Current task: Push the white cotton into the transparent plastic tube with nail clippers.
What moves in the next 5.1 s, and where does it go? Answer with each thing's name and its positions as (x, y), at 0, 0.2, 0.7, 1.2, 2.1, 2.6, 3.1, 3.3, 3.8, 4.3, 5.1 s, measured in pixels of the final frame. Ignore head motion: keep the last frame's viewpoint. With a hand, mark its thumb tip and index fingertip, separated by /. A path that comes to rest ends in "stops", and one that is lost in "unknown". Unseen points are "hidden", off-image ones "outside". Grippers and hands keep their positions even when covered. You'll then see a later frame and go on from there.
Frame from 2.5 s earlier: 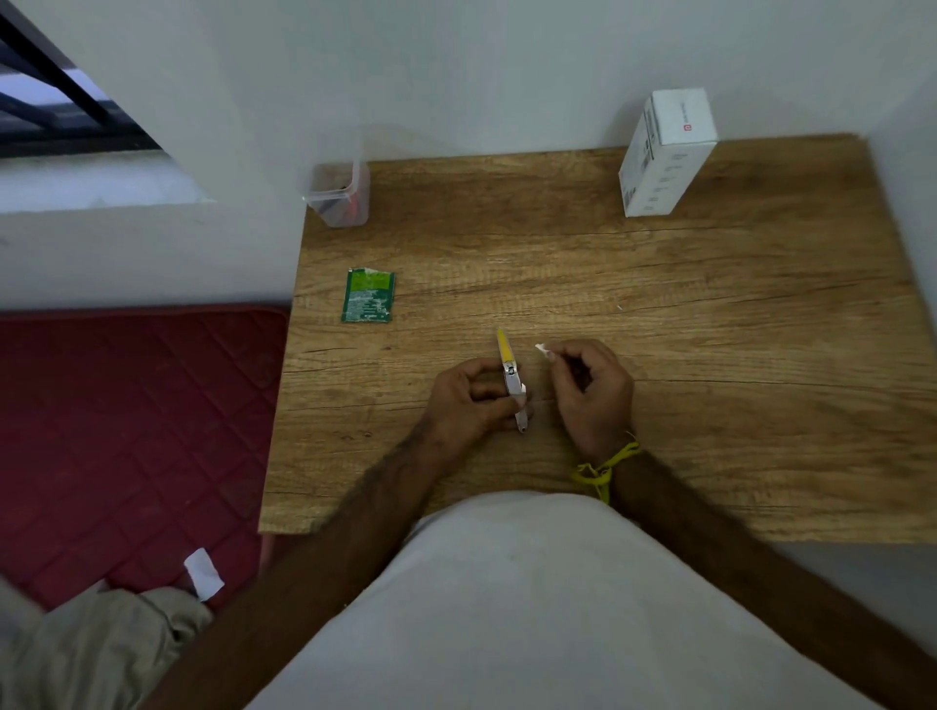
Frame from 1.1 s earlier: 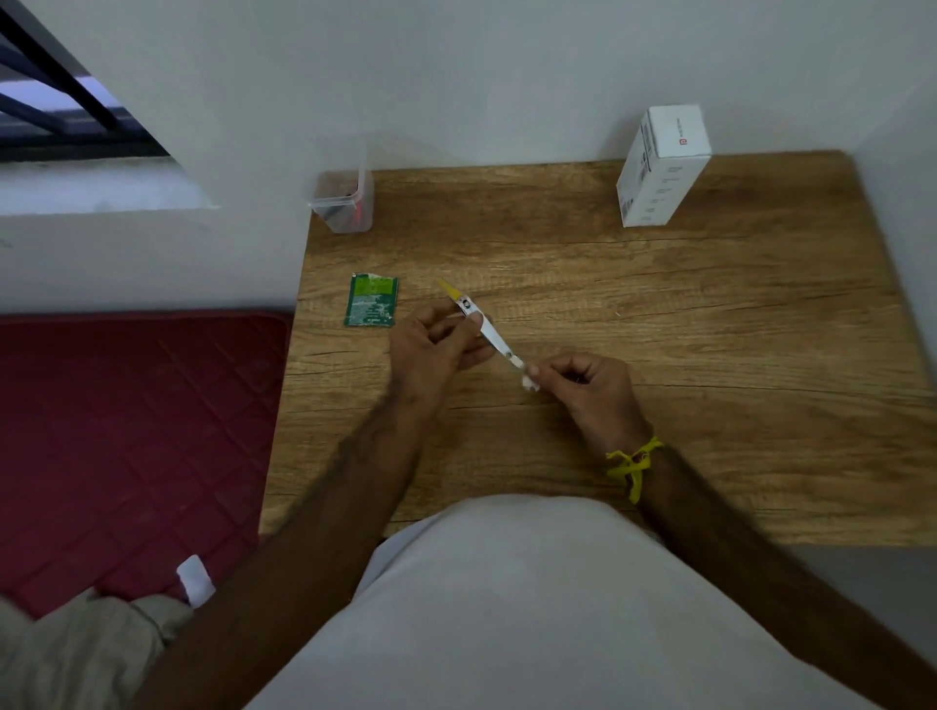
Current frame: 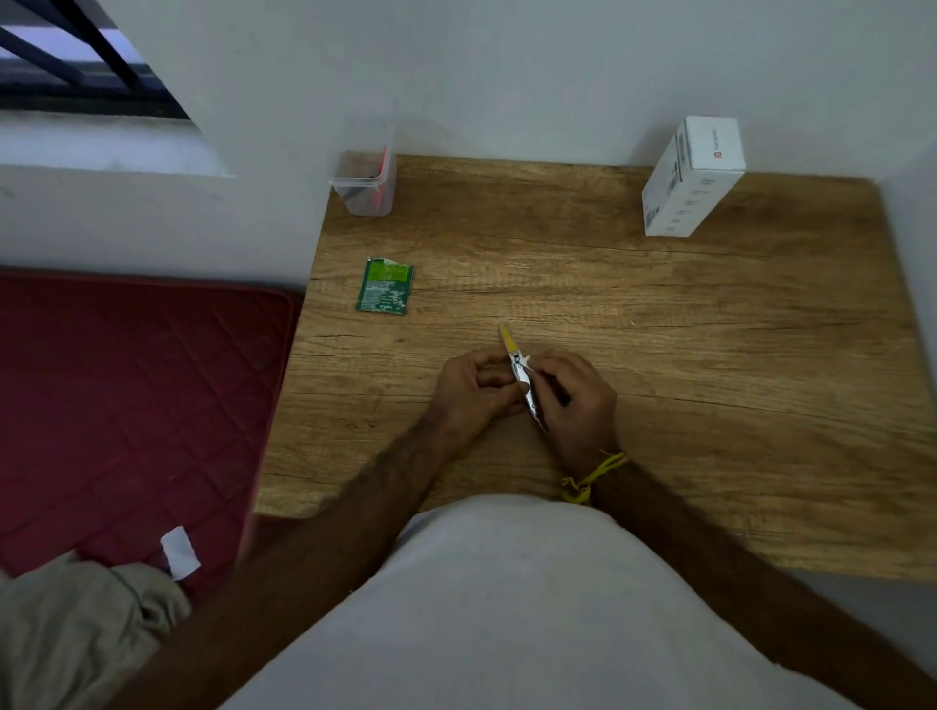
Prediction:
small white cotton piece: (526, 360) (523, 357) (523, 362) (515, 370) (529, 384) (528, 390) (533, 393) (531, 400) (531, 407) (544, 403) (541, 417)
left hand: (527, 392)/(520, 363) (528, 390)/(521, 361) (529, 398)/(523, 364) (525, 401)/(519, 364) (528, 400)/(521, 363) (508, 374)/(519, 361) (523, 371)/(522, 362) (523, 372)/(521, 363) (521, 374)/(518, 364) (521, 373)/(519, 361) (526, 386)/(509, 359)
right hand: (538, 372)/(536, 360) (538, 371)/(532, 358) (539, 372)/(534, 361) (528, 376)/(523, 365) (537, 383)/(531, 374) (540, 393)/(532, 382) (544, 398)/(533, 389) (545, 400)/(535, 395) (543, 410)/(532, 406) (565, 408)/(552, 404) (552, 424)/(549, 416)

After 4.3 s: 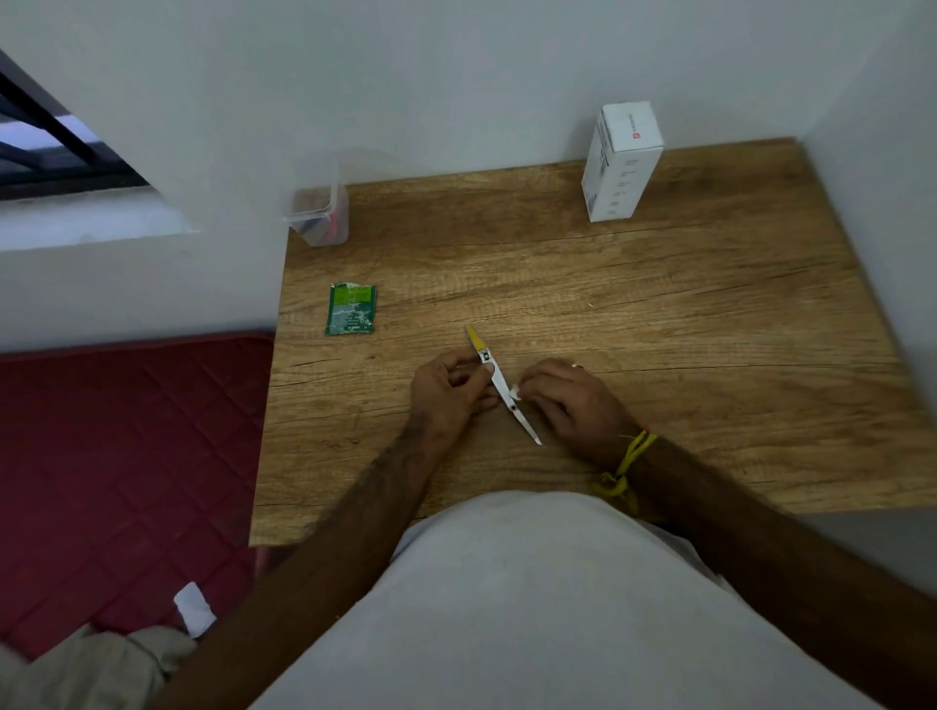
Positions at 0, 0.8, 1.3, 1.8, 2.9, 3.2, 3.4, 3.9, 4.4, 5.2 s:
metal nail clippers with yellow lever: (499, 381) (496, 375) (493, 373) (493, 377) (512, 385) (516, 385) (519, 391) (521, 399) stops
small white cotton piece: (515, 392) (515, 407) (519, 411) (530, 425) (521, 329) (508, 348) (507, 354) (515, 367) (511, 357) (511, 345)
left hand: (490, 368)/(488, 358) (498, 380)/(479, 357) (495, 378)/(476, 356) (496, 377)/(477, 355) (507, 375)/(524, 365) (517, 374)/(525, 364) (519, 380)/(527, 361) (523, 389)/(529, 365) stops
right hand: (536, 394)/(524, 392) (525, 411)/(523, 405) (530, 416)/(527, 412) (539, 430)/(535, 424) (536, 341)/(530, 332) (526, 356)/(515, 346) (525, 357)/(512, 351) (540, 359)/(520, 358) (535, 358)/(516, 354) (528, 347)/(514, 346)

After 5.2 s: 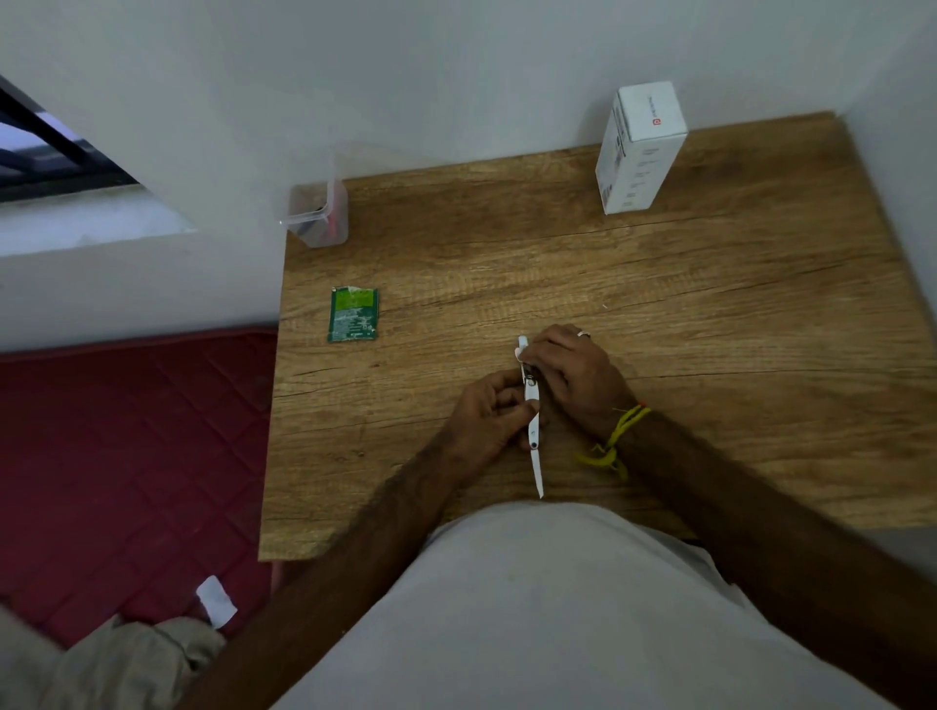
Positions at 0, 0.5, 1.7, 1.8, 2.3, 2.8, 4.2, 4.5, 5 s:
small white cotton piece: (520, 353) (519, 344) (545, 365) (534, 378) (531, 378) (532, 379) (539, 409) (543, 408) (540, 417)
right hand: (537, 355)/(523, 354) (532, 349)/(522, 348) (564, 372)/(557, 366) (554, 385)/(545, 378) (551, 389)/(540, 381) (547, 389)/(535, 383) (555, 412)/(544, 406) (557, 412)/(546, 406) (554, 421)/(541, 417)

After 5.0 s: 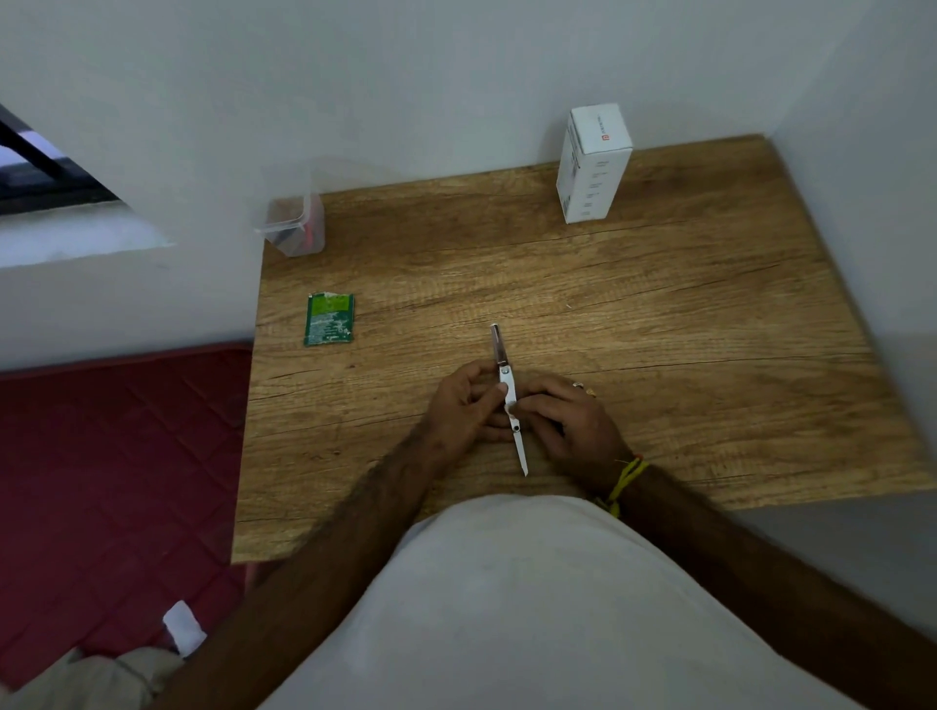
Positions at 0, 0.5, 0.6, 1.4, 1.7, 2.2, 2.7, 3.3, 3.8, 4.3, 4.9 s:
metal nail clippers with yellow lever: (509, 394) (510, 395) (511, 396) (495, 365) stops
small white cotton piece: (511, 408) (511, 417) (511, 421) (506, 397) (505, 400) (508, 401) (511, 403) (518, 414) (521, 423) stops
left hand: (505, 388)/(505, 370) (505, 388)/(506, 367) (506, 389)/(507, 370) (494, 370)/(491, 351) (494, 371)/(490, 353) (495, 369)/(489, 348) stops
right hand: (523, 411)/(511, 409) (530, 420)/(514, 416) (531, 420)/(516, 417) (518, 404)/(515, 400) (517, 408)/(512, 402) (519, 411)/(514, 404) (522, 414)/(517, 408) (527, 424)/(521, 416) (528, 431)/(526, 422) (531, 437)/(527, 427) (532, 439)/(530, 432)

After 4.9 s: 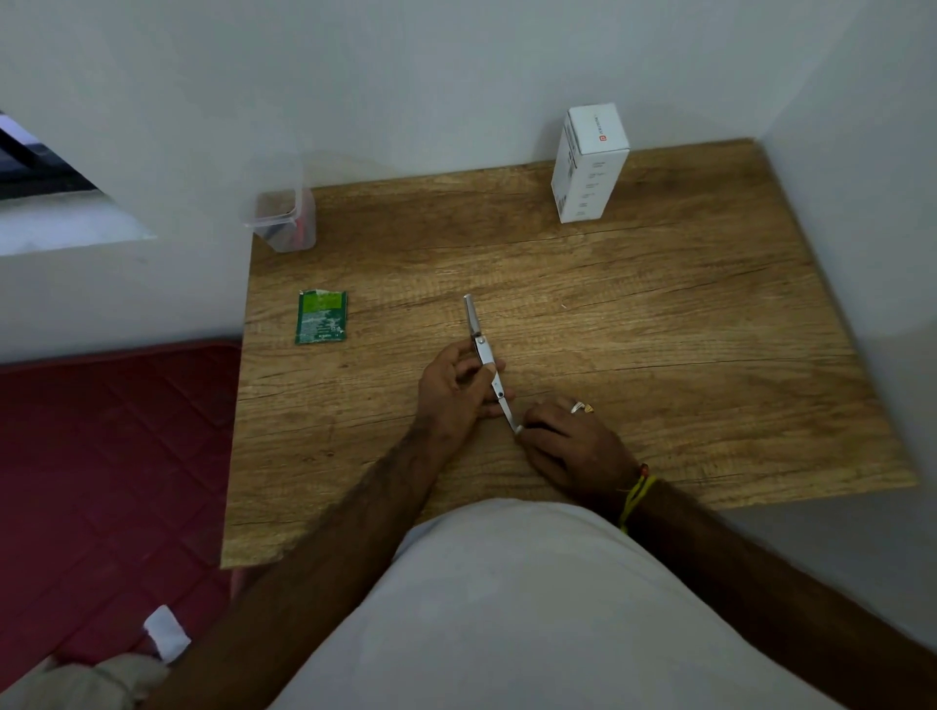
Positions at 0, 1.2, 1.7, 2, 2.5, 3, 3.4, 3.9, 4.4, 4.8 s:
metal nail clippers with yellow lever: (489, 365) (464, 360) (466, 361) (458, 372) (449, 360) (410, 354) (437, 366) (457, 364) (457, 361) (437, 345)
small white cotton piece: (518, 429) (513, 348) (513, 348) (516, 351) (488, 368) (467, 421) (488, 389) (487, 366) (486, 343) (490, 352)
left hand: (489, 369)/(477, 346) (466, 366)/(451, 334) (473, 367)/(457, 336) (462, 377)/(451, 345) (460, 373)/(438, 328) (423, 355)/(395, 336) (442, 369)/(433, 355) (460, 372)/(469, 361) (462, 381)/(465, 350) (425, 353)/(430, 327)
right hand: (527, 438)/(526, 431) (524, 345)/(518, 337) (524, 346)/(518, 337) (525, 348)/(520, 337) (489, 361)/(479, 358) (452, 405)/(460, 423) (473, 373)/(480, 375) (468, 372)/(460, 374) (487, 338)/(480, 330) (470, 336)/(472, 341)

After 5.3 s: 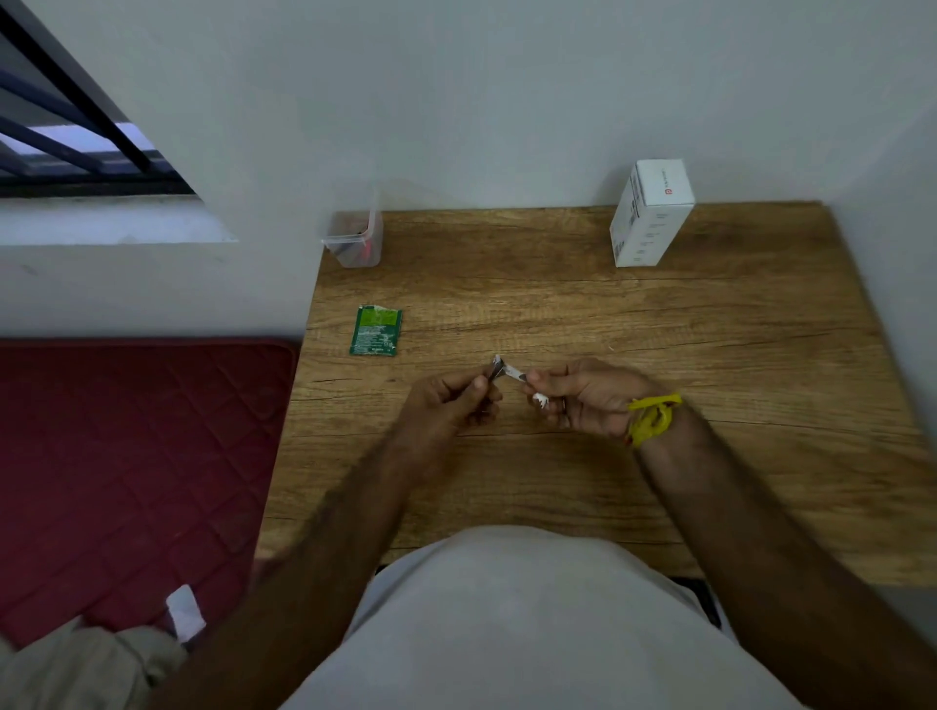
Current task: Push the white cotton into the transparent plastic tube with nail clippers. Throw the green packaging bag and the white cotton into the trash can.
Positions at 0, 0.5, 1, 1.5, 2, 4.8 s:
metal nail clippers with yellow lever: (498, 370) (492, 387) (489, 385) (490, 397) (485, 394) (347, 225)
small white cotton piece: (540, 400) hidden hidden hidden hidden (459, 305)
left hand: (490, 390)/(501, 377) (495, 383)/(508, 392) (486, 367)/(503, 370) (489, 384)/(500, 387) (483, 381)/(493, 377) (409, 335)/(366, 322)
right hand: (525, 383)/(521, 392) (511, 351)/(526, 357) (514, 403)/(499, 389) (499, 405)/(489, 398) (509, 402)/(494, 389) (466, 301)/(467, 309)

